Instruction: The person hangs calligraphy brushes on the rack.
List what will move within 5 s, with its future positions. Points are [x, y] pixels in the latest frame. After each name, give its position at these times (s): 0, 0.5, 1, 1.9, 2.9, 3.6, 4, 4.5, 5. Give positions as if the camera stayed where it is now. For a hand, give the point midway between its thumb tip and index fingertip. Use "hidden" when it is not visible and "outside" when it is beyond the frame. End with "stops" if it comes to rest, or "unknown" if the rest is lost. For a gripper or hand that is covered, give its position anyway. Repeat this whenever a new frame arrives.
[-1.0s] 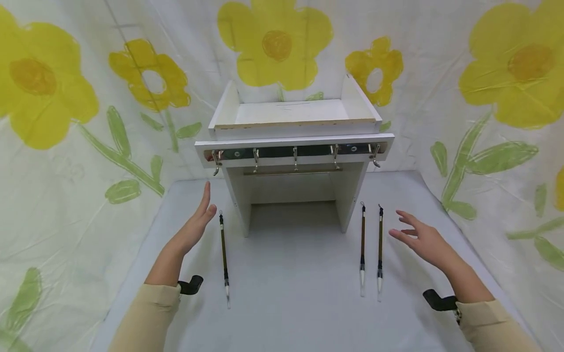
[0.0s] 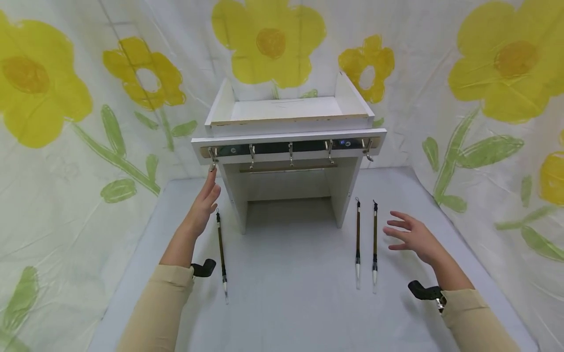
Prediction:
brown calligraphy brush: [375, 243] [375, 243] [375, 243] [375, 243] [383, 244] [384, 227] [384, 222] [385, 208] [385, 205]
left hand: [214, 174] [215, 170] [222, 166] stops
right hand: [384, 221] [380, 225] [379, 231] [372, 234] [380, 235] [381, 215] [382, 208] [380, 198] [382, 194]

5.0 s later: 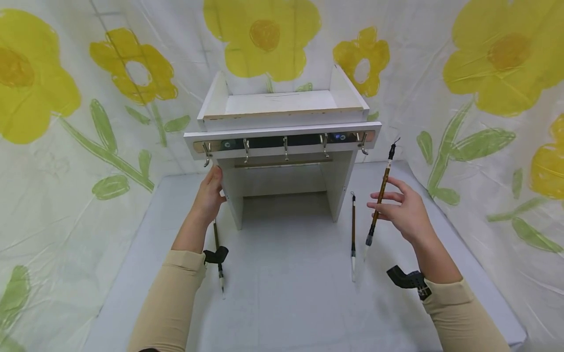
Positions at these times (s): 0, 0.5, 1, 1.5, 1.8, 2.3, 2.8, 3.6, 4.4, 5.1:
brown calligraphy brush: [380, 199] [382, 193] [386, 191] [380, 189] [375, 193] [367, 198] [358, 202] [346, 206] [341, 215] [340, 218]
right hand: [377, 189] [377, 185] [374, 187] [367, 197] [363, 200] [358, 203] [349, 208] [338, 213] [333, 222] [331, 221]

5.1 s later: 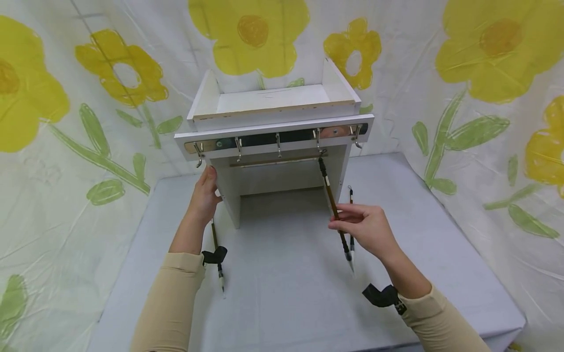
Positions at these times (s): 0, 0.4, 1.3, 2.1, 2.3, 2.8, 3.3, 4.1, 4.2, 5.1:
brown calligraphy brush: [336, 213] [335, 211] [330, 208] [320, 198] [318, 197] [315, 191] stops
right hand: [327, 217] [327, 215] [322, 212] [311, 206] [309, 205] [309, 199] [326, 189] [348, 191] [350, 193] [358, 200]

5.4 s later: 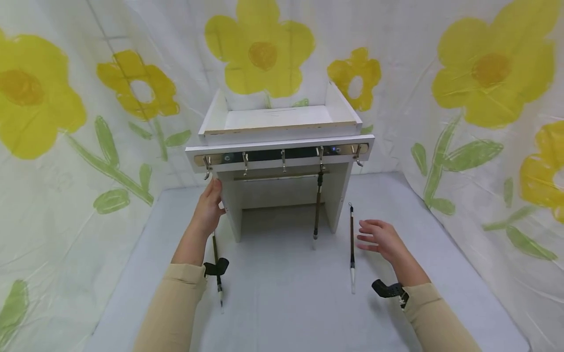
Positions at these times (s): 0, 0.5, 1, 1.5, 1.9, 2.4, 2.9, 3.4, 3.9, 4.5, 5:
brown calligraphy brush: [352, 245] [352, 245] [353, 244] [356, 245] [361, 244] [357, 239] [356, 233] [360, 221] [364, 210] [364, 205] [350, 206]
right hand: [358, 222] [356, 232] [349, 236] [352, 238] [355, 237] [350, 233] [351, 223] [356, 213] [358, 206] [358, 203] [343, 206]

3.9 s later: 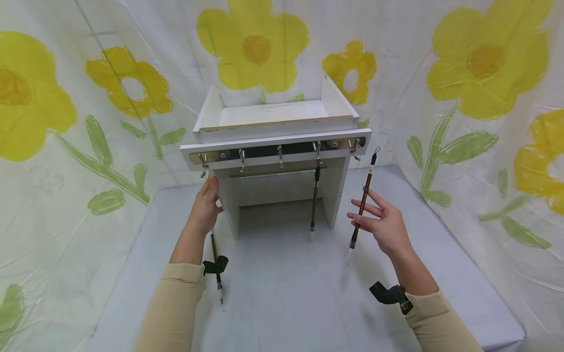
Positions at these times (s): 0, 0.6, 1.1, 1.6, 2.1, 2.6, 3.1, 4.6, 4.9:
brown calligraphy brush: [362, 205] [363, 200] [348, 201] [338, 207] [319, 220] [307, 227] [306, 233] [286, 205] [286, 205]
right hand: [356, 201] [355, 198] [342, 202] [329, 207] [311, 221] [299, 227] [295, 227] [298, 211] [319, 195]

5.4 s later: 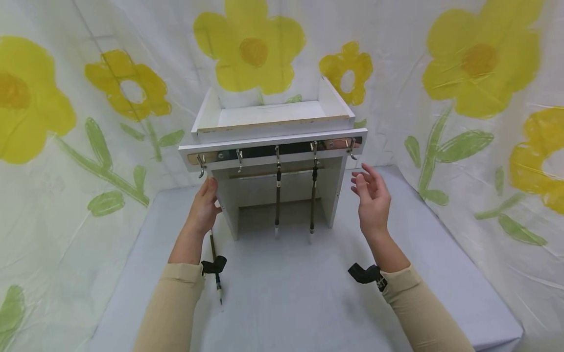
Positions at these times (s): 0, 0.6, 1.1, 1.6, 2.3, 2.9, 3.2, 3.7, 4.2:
left hand: [212, 173] [211, 173] [201, 181] [190, 212] [202, 237] [209, 241] [207, 243] [199, 243] [198, 237]
right hand: [355, 170] [340, 169] [336, 170] unknown

